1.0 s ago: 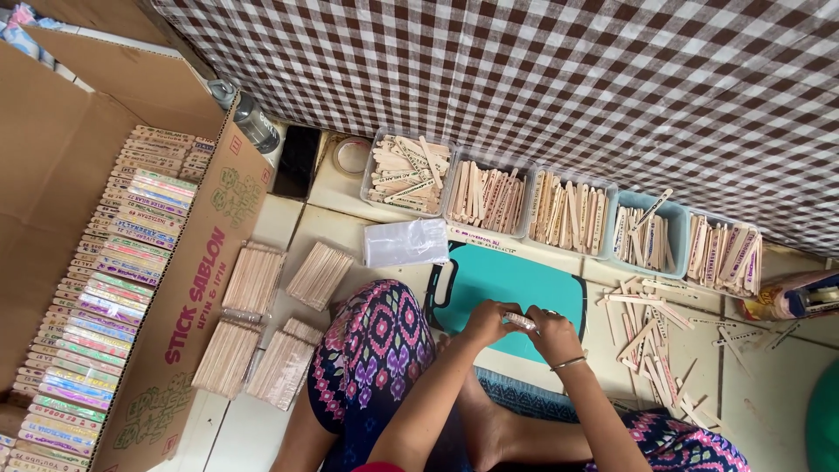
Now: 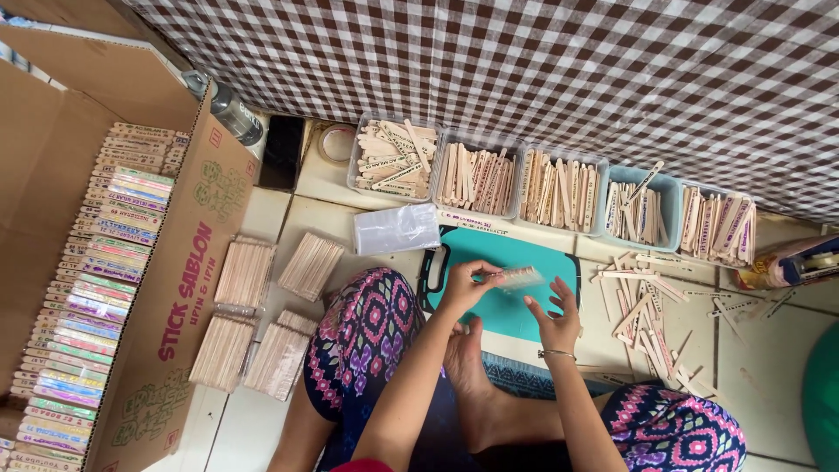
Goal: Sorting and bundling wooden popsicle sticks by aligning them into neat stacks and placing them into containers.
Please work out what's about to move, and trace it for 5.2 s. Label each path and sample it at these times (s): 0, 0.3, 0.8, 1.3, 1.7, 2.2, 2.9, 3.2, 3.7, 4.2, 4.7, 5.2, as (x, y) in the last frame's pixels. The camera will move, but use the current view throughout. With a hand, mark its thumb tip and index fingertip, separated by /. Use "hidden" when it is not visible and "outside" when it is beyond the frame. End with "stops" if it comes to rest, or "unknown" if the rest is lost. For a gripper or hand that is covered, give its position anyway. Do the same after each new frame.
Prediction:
bundle of popsicle sticks in clear plastic bag: (516, 278) (513, 297) (505, 306) (503, 310) (507, 303) (508, 305) (512, 304) (514, 304) (516, 305) stops
left hand: (503, 274)/(500, 269) (509, 294)/(509, 278) (508, 304)/(508, 289) (508, 306)/(507, 297) (499, 286)/(495, 280) (504, 285)/(507, 281) (514, 288)/(509, 284) (513, 289)/(508, 282) (507, 294)/(505, 291) (506, 292)/(506, 288) (510, 289)/(508, 286) (514, 289)/(512, 285)
right hand: (523, 299)/(556, 281) (517, 301)/(529, 291) (515, 302)/(509, 297) (521, 308)/(517, 309) (529, 302)/(543, 297) (536, 298)/(540, 296) (555, 293)/(556, 286) (770, 281)/(772, 279) (810, 271)/(803, 269) (796, 257)/(805, 271) (792, 261)/(806, 275) (801, 260)/(815, 267)

